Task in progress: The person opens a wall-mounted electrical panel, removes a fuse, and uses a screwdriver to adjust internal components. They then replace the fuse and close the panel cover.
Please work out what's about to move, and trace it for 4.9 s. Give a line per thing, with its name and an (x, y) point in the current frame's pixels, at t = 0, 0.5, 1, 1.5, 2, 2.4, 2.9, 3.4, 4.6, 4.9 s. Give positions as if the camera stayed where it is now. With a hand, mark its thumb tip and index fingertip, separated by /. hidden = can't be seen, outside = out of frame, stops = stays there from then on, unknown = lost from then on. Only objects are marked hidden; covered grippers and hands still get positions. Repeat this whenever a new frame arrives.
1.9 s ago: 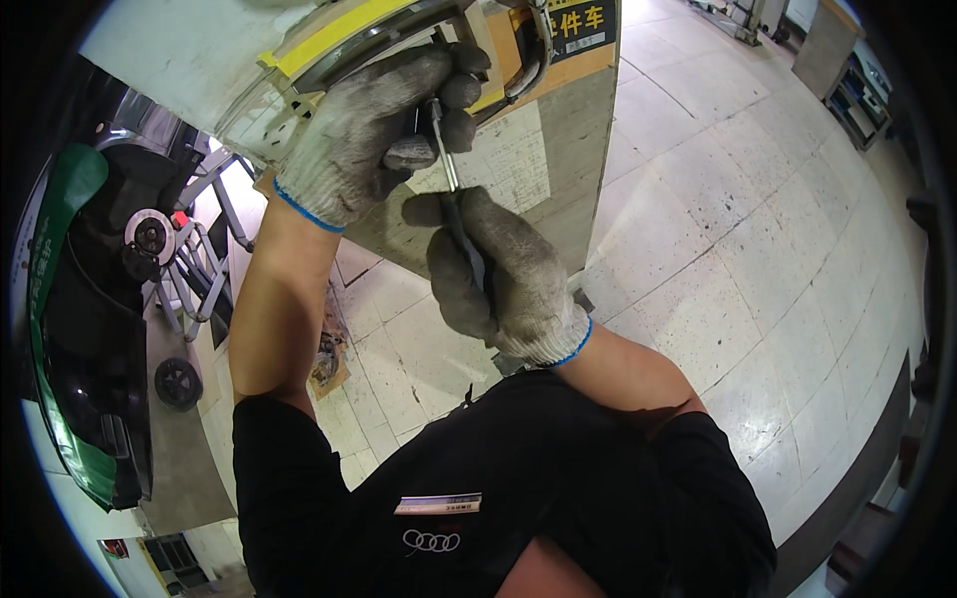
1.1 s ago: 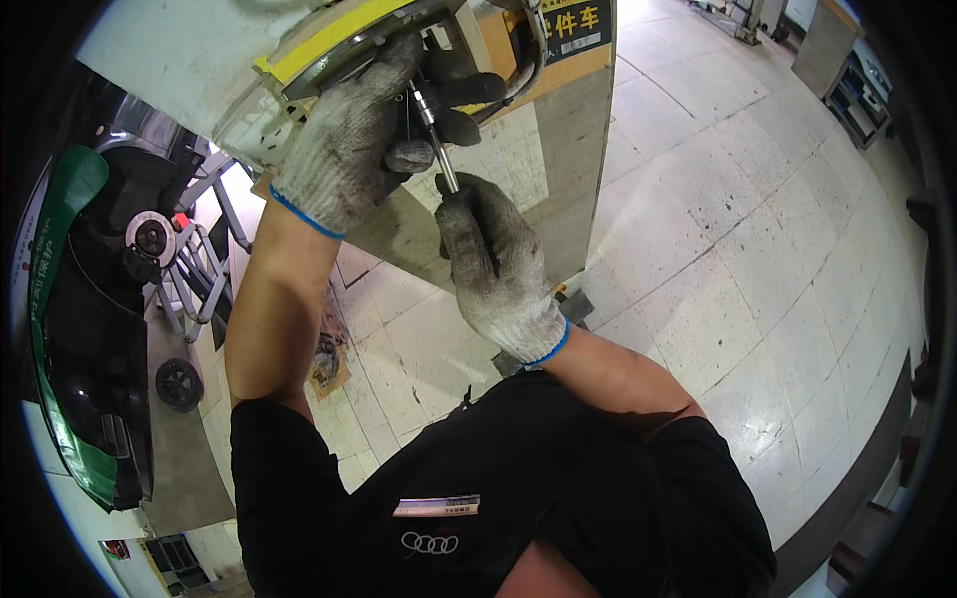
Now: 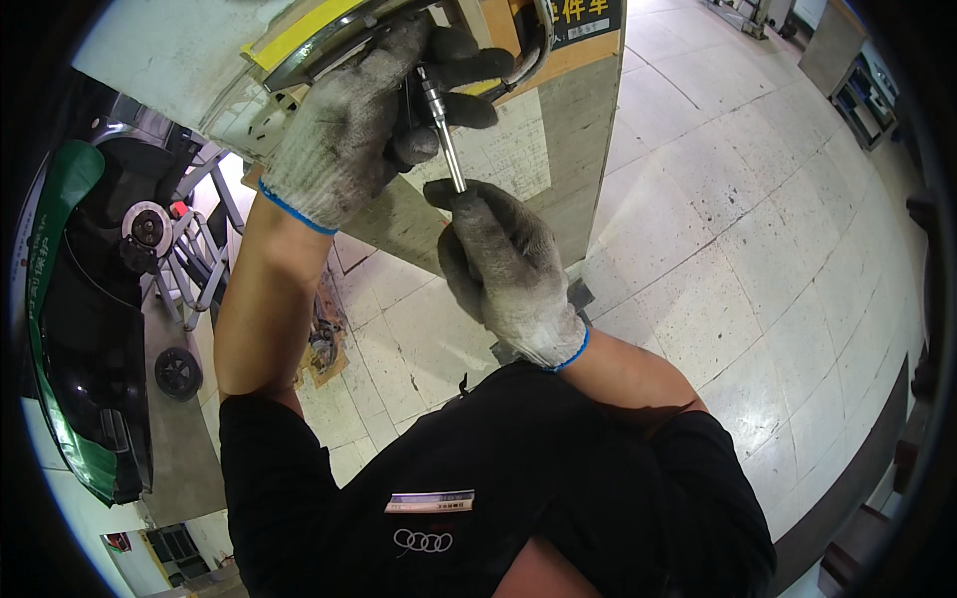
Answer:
black-handled screwdriver: (459, 188) (487, 188) (497, 150) (509, 114) (519, 84) (538, 90) (557, 101) (586, 118) (561, 85) (561, 82)
left hand: (414, 33)/(447, 31) (455, 69)/(474, 72) (427, 99)/(452, 61) (428, 102)/(471, 62) (464, 68)/(467, 81) (490, 58)/(532, 70) (526, 43)/(547, 90) (581, 86)/(589, 118) (397, 129)/(427, 137) (415, 125)/(412, 127)
right hand: (464, 193)/(433, 194) (488, 208)/(481, 179) (513, 195)/(506, 156) (527, 168)/(513, 122) (571, 153)/(548, 94) (571, 97)/(532, 124) (600, 175)/(572, 128) (605, 148)/(628, 127) (613, 147)/(635, 84) (601, 132)/(623, 87)

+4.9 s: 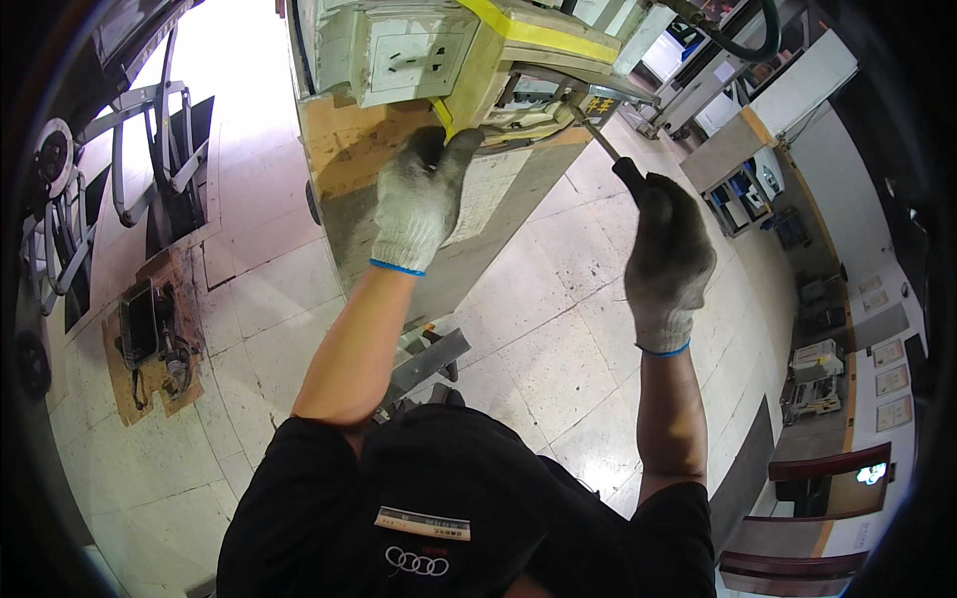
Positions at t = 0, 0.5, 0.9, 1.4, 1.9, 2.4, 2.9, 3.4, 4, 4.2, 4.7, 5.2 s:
black-handled screwdriver: (619, 161) (621, 164) (620, 161) (619, 164) (619, 159) (612, 163) (612, 160) (614, 157) (600, 160) (603, 161) (588, 274) (503, 390)
left hand: (476, 141)/(446, 142) (479, 133)/(439, 101) (478, 136)/(436, 113) (500, 104)/(463, 24) (491, 80)/(455, 15) (473, 116)/(449, 21) (476, 119)/(449, 31) (461, 115)/(443, 20) (462, 111)/(451, 10) (462, 115)/(443, 7) (393, 141)/(365, 89) (484, 362)/(490, 363)
right hand: (633, 199)/(657, 179) (639, 192)/(652, 180) (628, 198)/(648, 182) (627, 191)/(643, 177) (620, 195)/(633, 183) (631, 187)/(606, 212) (628, 184)/(620, 194) (621, 187)/(630, 169) (608, 195)/(613, 186) (624, 184)/(596, 191) (596, 297)/(572, 292) (489, 405)/(494, 403)

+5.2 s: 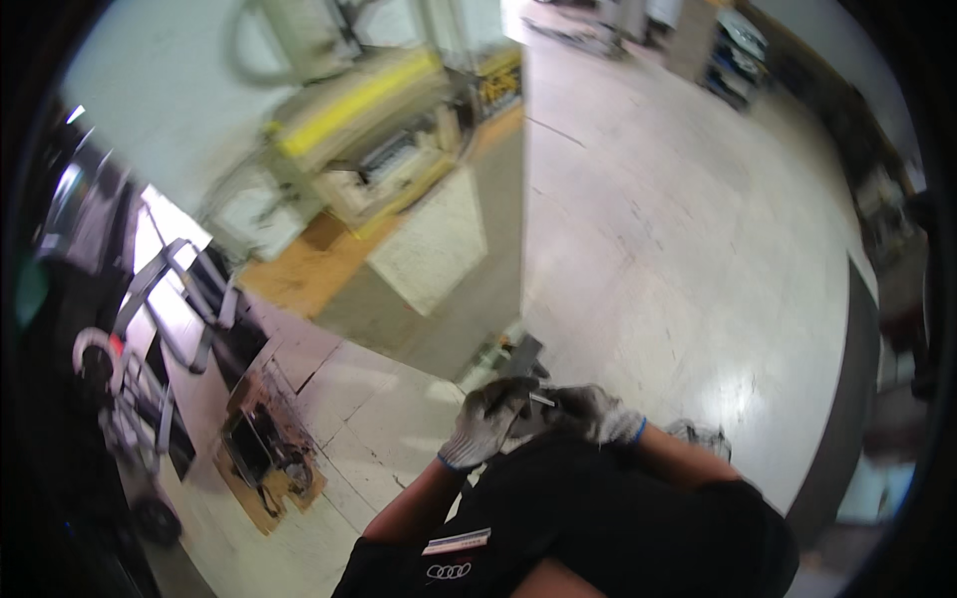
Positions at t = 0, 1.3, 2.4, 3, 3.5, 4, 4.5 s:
black-handled screwdriver: (555, 402) (767, 270) (806, 158) (813, 135) (815, 121) (824, 119) (825, 111)
left hand: (521, 389)/(531, 384) (772, 250)/(769, 263) (804, 145)/(805, 153) (810, 123)/(810, 130) (811, 112)/(812, 117) (821, 110)/(821, 115) (820, 104)/(821, 107)
right hand: (550, 419)/(556, 413) (762, 275)/(759, 284) (805, 162)/(805, 166) (811, 137)/(812, 142) (814, 123)/(815, 126) (822, 120)/(823, 123) (825, 111)/(825, 112)

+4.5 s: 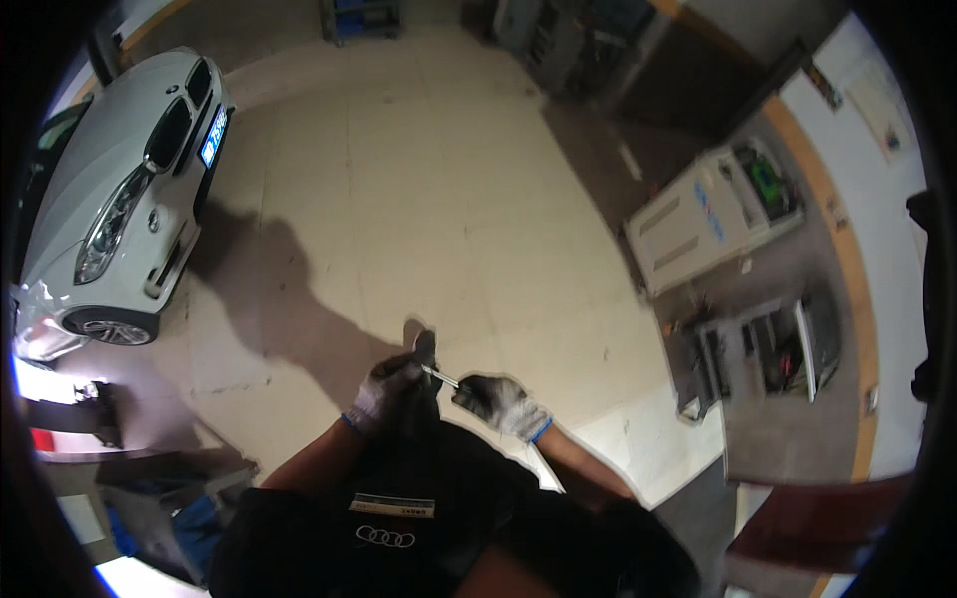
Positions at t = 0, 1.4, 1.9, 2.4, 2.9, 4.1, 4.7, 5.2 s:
black-handled screwdriver: (456, 384) (603, 93) (608, 48) (601, 18) hidden hidden hidden hidden
folding metal feeler gauge: hidden hidden hidden hidden hidden (568, 70) (632, 170) (683, 350)
left hand: (412, 373)/(422, 363) (545, 20)/(541, 24) (581, 7)/(578, 9) (591, 19)/(587, 21) outside/(577, 1) (572, 63)/(570, 70) (635, 161)/(631, 170) (688, 335)/(682, 346)
right hand: (457, 400)/(458, 389) (601, 89)/(596, 95) (607, 48)/(608, 49) (601, 18)/(603, 19) (591, 16)/(594, 18) (566, 64)/(563, 69) (623, 154)/(630, 167) (678, 342)/(682, 356)

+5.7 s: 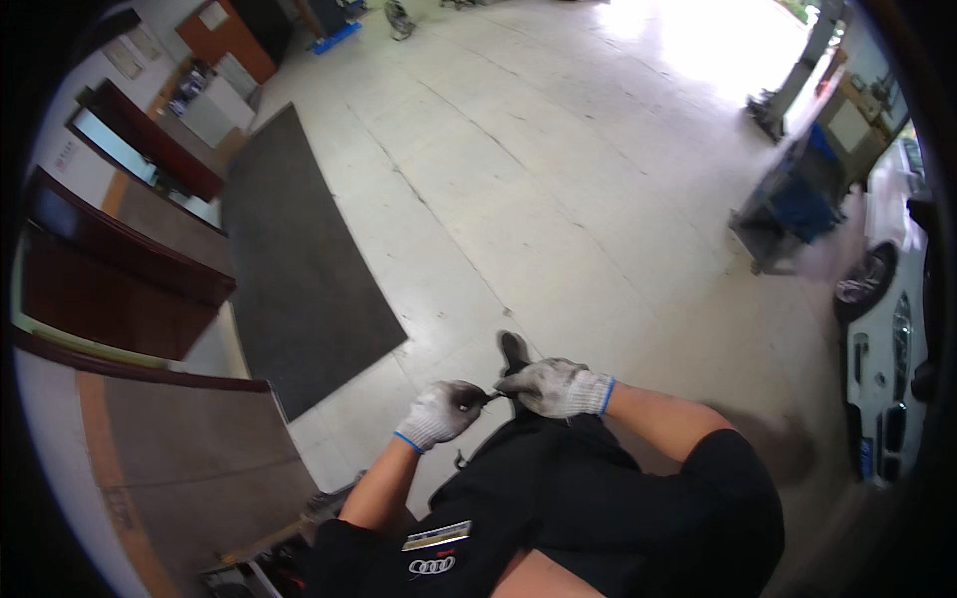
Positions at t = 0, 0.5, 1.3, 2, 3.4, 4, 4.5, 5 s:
folding metal feeler gauge: (495, 395) (387, 205) (334, 74) (335, 20) (400, 1) outside outside outside
left hand: (478, 403)/(482, 394) (376, 211)/(381, 210) (328, 75)/(326, 85) (327, 17)/(328, 23) (336, 22)/(335, 23) outside outside outside
right hand: (528, 391)/(504, 388) (402, 192)/(391, 198) (344, 65)/(338, 70) (339, 19)/(338, 24) (397, 1)/(401, 2) outside outside outside

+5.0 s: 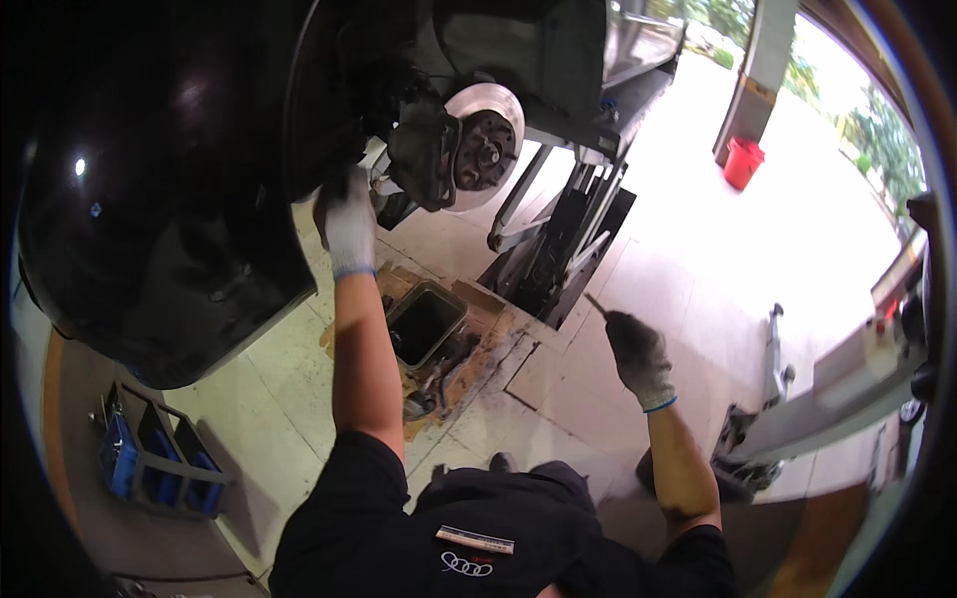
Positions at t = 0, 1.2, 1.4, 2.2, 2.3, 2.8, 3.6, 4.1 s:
folding metal feeler gauge: (601, 309) hidden hidden (421, 37) (428, 48) (474, 126) (393, 493) outside
left hand: (364, 187)/(357, 166) (407, 56)/(398, 56) (403, 52)/(395, 57) (375, 66)/(346, 75) (359, 107)/(338, 116) (433, 363)/(433, 363) (392, 516)/(354, 500) outside
right hand: (611, 325)/(609, 315) (444, 40)/(451, 34) (430, 45)/(435, 41) (453, 50)/(438, 37) (478, 58)/(466, 43) (496, 140)/(476, 124) (391, 475)/(388, 470) outside

